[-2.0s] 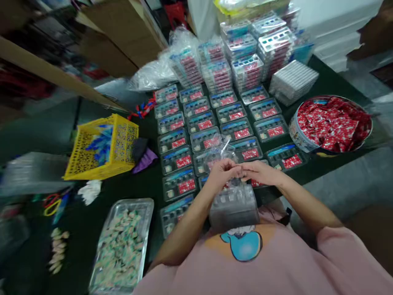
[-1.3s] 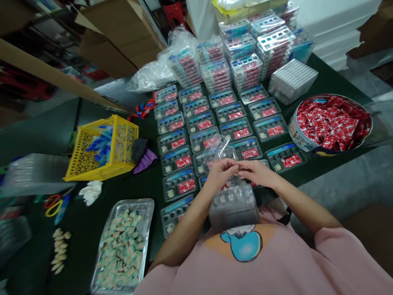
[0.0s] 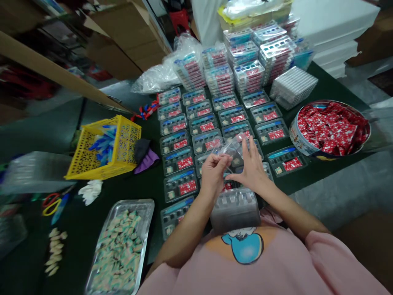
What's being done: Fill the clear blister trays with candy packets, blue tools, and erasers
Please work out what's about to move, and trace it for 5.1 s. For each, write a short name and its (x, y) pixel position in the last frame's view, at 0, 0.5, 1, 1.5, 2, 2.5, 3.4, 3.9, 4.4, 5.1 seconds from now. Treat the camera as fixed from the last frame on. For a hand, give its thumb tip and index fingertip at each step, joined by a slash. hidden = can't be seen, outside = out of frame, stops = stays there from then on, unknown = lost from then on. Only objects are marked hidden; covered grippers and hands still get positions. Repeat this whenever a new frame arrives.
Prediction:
clear plastic lid: (241, 149) (232, 169) (233, 173) (235, 175) (271, 135) (270, 130) (273, 132) stops
clear plastic lid: hidden hidden hidden hidden hidden hidden (250, 170) (284, 158) (285, 161) (289, 164)
clear plastic lid: (225, 153) (218, 159) (220, 159) (220, 159) (216, 153) stops
left hand: (229, 158)/(221, 163) (229, 157)/(229, 161) (232, 166)/(231, 167) (231, 167)/(229, 171) (205, 154)/(202, 157) (207, 155)/(203, 158) (245, 168)/(243, 172) (248, 184)/(248, 175) (233, 193)/(234, 188) (206, 197)/(199, 185)
right hand: (227, 174)/(244, 138) (235, 184)/(239, 155) (236, 190)/(237, 159) (236, 199)/(239, 162) (266, 155)/(277, 119) (274, 142)/(260, 126) (254, 190)/(248, 162) (290, 167)/(278, 158) (283, 178)/(280, 160) (265, 187)/(258, 171)

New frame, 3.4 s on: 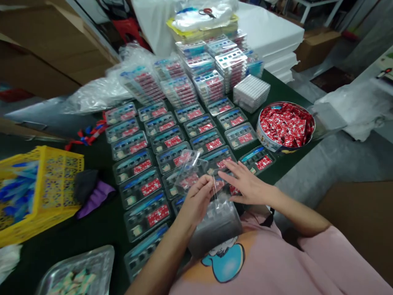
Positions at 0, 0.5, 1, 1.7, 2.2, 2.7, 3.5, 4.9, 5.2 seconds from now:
stack of clear plastic lids: (216, 225) (216, 225) (216, 225) (216, 225) (216, 225) (216, 225) (222, 239) (34, 252) (34, 252)
clear plastic lid: (221, 182) (255, 161) (257, 163) (260, 165) stops
clear plastic lid: (192, 170) (190, 171) (190, 171) (190, 171) (192, 176) (177, 170) (177, 218) outside outside
left hand: (214, 182)/(213, 186) (221, 197)/(220, 188) (207, 211)/(207, 205) (179, 225)/(170, 211) (207, 191)/(190, 170) (172, 195)/(172, 178) (177, 244)/(171, 232) outside (145, 265)/(129, 257)
right hand: (231, 201)/(218, 175) (261, 168)/(249, 162) (259, 179)/(253, 163) (241, 194)/(231, 180) (210, 175)/(195, 167) (204, 181)/(196, 170) (245, 230)/(233, 206) (103, 245)/(92, 233) (187, 239)/(185, 233)

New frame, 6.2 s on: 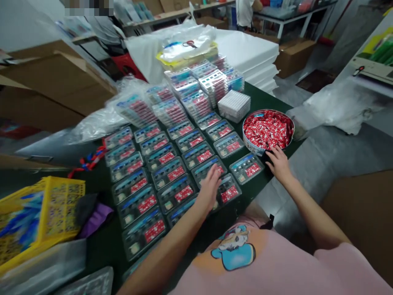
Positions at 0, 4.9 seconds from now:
filled blister tray stack: (247, 169) (163, 102)
right hand: (270, 161)/(268, 152) (168, 92)/(171, 96)

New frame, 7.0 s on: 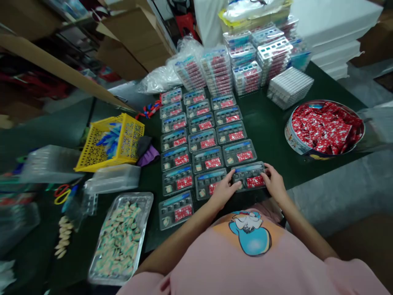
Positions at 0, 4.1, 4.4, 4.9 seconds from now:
filled blister tray stack: (250, 176) (219, 95) (228, 100) (221, 95)
left hand: (240, 182)/(235, 170) (214, 93)/(211, 93) (219, 100)/(217, 100) (213, 96)/(213, 98)
right hand: (263, 173)/(263, 164) (227, 90)/(230, 92) (235, 95)/(238, 96) (229, 91)/(232, 93)

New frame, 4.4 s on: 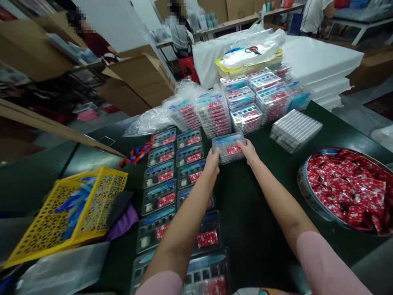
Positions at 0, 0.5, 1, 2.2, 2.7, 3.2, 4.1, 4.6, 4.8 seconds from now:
block of white-backed blister packs: (296, 130) (296, 130) (296, 130) (318, 121) (276, 226) (280, 229) stops
filled blister tray stack: (230, 148) (221, 143) (247, 147) (248, 149) (248, 149) (245, 150) (306, 115) (302, 108) (305, 109)
left hand: (219, 148)/(217, 146) (212, 143)/(212, 144) (236, 149)/(233, 148) (325, 172)/(298, 141) (254, 278)/(256, 249) (236, 144)/(233, 144) (302, 116)/(295, 115) (267, 157)/(264, 149) (240, 185)/(234, 175)
right hand: (237, 142)/(240, 140) (230, 137)/(233, 137) (256, 143)/(265, 136) (325, 132)/(329, 114) (294, 238)/(291, 206) (254, 148)/(258, 137) (298, 120)/(309, 108) (297, 114)/(307, 104) (297, 121)/(307, 103)

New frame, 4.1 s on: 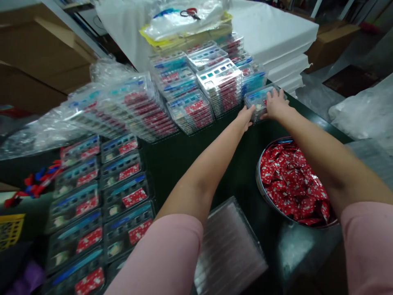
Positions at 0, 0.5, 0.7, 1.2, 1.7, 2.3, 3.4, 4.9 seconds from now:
filled blister tray stack: (262, 102) (257, 94) (258, 96) (251, 109) stops
filled blister tray stack: outside outside outside outside outside outside (125, 254) (134, 203)
left hand: (256, 104)/(250, 104) (207, 167)/(207, 154) (166, 219)/(168, 198) outside/(138, 282) outside outside (94, 285)/(77, 260) (106, 216)/(104, 201)
right hand: (255, 110)/(265, 93) (253, 101)/(262, 88) (251, 111)/(260, 87) (168, 267)/(166, 232) outside outside/(182, 285) (141, 248)/(149, 221) (141, 192)/(146, 182)

